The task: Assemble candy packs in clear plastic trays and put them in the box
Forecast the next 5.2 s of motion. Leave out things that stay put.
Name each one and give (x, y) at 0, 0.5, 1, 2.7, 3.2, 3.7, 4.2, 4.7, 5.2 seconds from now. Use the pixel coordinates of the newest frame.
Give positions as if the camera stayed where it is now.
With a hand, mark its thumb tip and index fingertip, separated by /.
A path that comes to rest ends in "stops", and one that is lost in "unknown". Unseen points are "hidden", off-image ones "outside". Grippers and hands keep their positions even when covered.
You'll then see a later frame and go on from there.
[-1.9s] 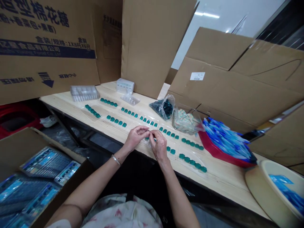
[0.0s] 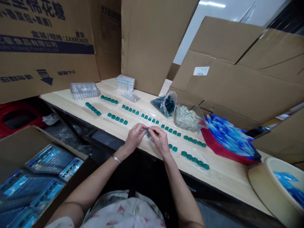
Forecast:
small green plastic piece: (147, 130) (145, 129) hidden (192, 137) hidden hidden hidden hidden hidden
small green plastic piece: hidden hidden hidden (148, 128) hidden hidden hidden (152, 134) (151, 133)
left hand: (146, 131)/(147, 129) (144, 130)/(145, 128) (141, 137)/(143, 137) (149, 131)/(147, 127) unknown
right hand: (150, 129)/(148, 129) (147, 130)/(146, 127) (146, 133)/(141, 132) (200, 140)/(195, 138) outside outside/(295, 155) (162, 138)/(159, 135) (154, 137)/(152, 132) (154, 135)/(153, 131)

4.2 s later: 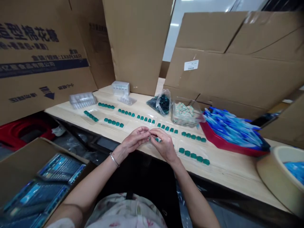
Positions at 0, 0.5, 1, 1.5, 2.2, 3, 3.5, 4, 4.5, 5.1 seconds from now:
small green plastic piece: hidden (141, 133) (140, 132) (140, 130) (135, 132) (132, 129) (132, 129) (133, 130) (134, 130) (138, 130)
left hand: (149, 135)/(148, 131) (142, 133)/(143, 130) (141, 132)/(139, 129) (142, 135)/(140, 129) (135, 138)/(137, 138) (134, 139)/(137, 140) (133, 138)/(136, 140) (132, 138)/(136, 140) (131, 134)/(135, 133) (136, 134)/(139, 132)
right hand: (152, 136)/(148, 134) (144, 136)/(143, 132) (144, 134)/(144, 130) (144, 132)/(144, 130) (140, 130)/(139, 131) (135, 130)/(133, 129) (135, 130)/(133, 129) (136, 132)/(134, 126) (136, 131)/(134, 130) (138, 132)/(136, 130)

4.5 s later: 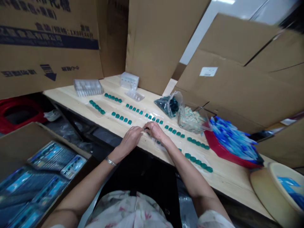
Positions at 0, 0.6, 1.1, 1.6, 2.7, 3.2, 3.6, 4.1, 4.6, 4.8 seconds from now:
small green plastic piece: (145, 129) (151, 130) (153, 131) (155, 132) (155, 132) hidden hidden hidden hidden hidden
small green plastic piece: hidden hidden hidden hidden (183, 118) (158, 131) (148, 129) (145, 128) (145, 128) (143, 130)
left hand: (143, 133)/(147, 132) (146, 132)/(149, 131) (146, 131)/(150, 130) (183, 111)/(182, 111) (185, 116)/(184, 116) (159, 135)/(160, 130) (148, 131)/(148, 127) (147, 131)/(146, 127) (144, 130)/(144, 127) (141, 130)/(142, 129)
right hand: (145, 130)/(143, 128) (147, 131)/(146, 128) (176, 143)/(173, 140) (186, 159)/(182, 154) (200, 148)/(197, 141) (162, 135)/(161, 131) (152, 129)/(149, 126) (148, 128)/(146, 127) (149, 130)/(145, 130) (147, 132)/(143, 132)

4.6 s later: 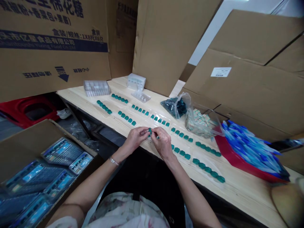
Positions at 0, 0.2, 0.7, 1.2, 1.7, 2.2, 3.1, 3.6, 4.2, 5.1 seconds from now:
stack of clear plastic trays: (97, 88) (97, 88) (97, 88) (97, 88) (97, 88) (97, 88) (97, 88) (97, 88) (97, 88) (97, 80)
small green plastic piece: hidden hidden hidden (136, 135) (141, 126) (145, 123) (142, 127) (146, 130) stops
left hand: (149, 132)/(149, 129) (146, 131)/(147, 131) (141, 135)/(142, 133) (137, 132)/(137, 132) (142, 126)/(141, 124) (141, 135)/(143, 135) (141, 135)/(143, 136) (112, 114)/(114, 111) (102, 99)/(103, 94) (96, 89)/(96, 87)
right hand: (154, 132)/(150, 132) (152, 135)/(148, 134) (149, 130)/(149, 128) (146, 129)/(146, 132) (144, 129)/(141, 127) (146, 124)/(145, 122) (143, 126)/(143, 128) (148, 131)/(146, 131) (145, 127)/(146, 130) (148, 124)/(144, 123)

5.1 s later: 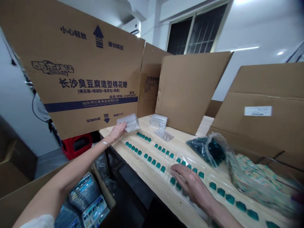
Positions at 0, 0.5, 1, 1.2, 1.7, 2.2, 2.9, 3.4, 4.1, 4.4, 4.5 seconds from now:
stack of clear plastic trays: (128, 123) (167, 189) (170, 211) (170, 215) (156, 204) (157, 205) (156, 184) (156, 200) (160, 208) (161, 206) (155, 203)
clear plastic tray: hidden hidden hidden hidden (197, 206) (165, 151) (153, 130) (155, 133) stops
clear plastic tray: hidden hidden hidden hidden hidden hidden hidden hidden hidden (168, 214) (180, 210)
left hand: (127, 130)/(127, 128) (171, 201)/(161, 188) (181, 216)/(159, 170) (183, 210)/(163, 170) (165, 189)/(155, 165) (162, 188)/(156, 167) (159, 193)/(155, 168) (164, 186)/(156, 166) (173, 198)/(158, 168) (172, 194)/(159, 168) (166, 189)/(154, 166)
right hand: (175, 173)/(170, 170) (177, 189)/(176, 186) (184, 209)/(180, 209) (184, 209)/(180, 212) (212, 194)/(210, 200) unknown

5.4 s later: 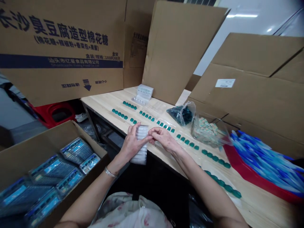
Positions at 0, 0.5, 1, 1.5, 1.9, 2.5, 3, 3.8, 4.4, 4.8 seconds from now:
stack of clear plastic trays: (140, 144) (138, 144) (140, 145) (140, 145) (138, 145) (140, 145) (136, 142) (135, 141) (135, 142) (131, 141)
clear plastic tray: hidden hidden hidden (148, 145) (167, 110) (161, 105) stops
clear plastic tray: hidden hidden hidden hidden hidden hidden (164, 145) (165, 105) stops
left hand: (149, 136)/(141, 123) (145, 134)/(139, 123) (145, 133)/(142, 123) (147, 135)/(140, 123) (143, 132)/(139, 123) (146, 134)/(140, 124) (141, 131)/(134, 121) (140, 130)/(134, 121) (142, 131)/(135, 120) (136, 128)/(130, 120)
right hand: (149, 133)/(149, 135) (171, 114)/(171, 117) (149, 135)/(150, 138) (154, 135)/(154, 137) (174, 112)/(175, 114) (147, 136)/(147, 140) (154, 132)/(153, 136) (169, 112)/(170, 114) (141, 134)/(143, 140) (155, 127)/(155, 131)

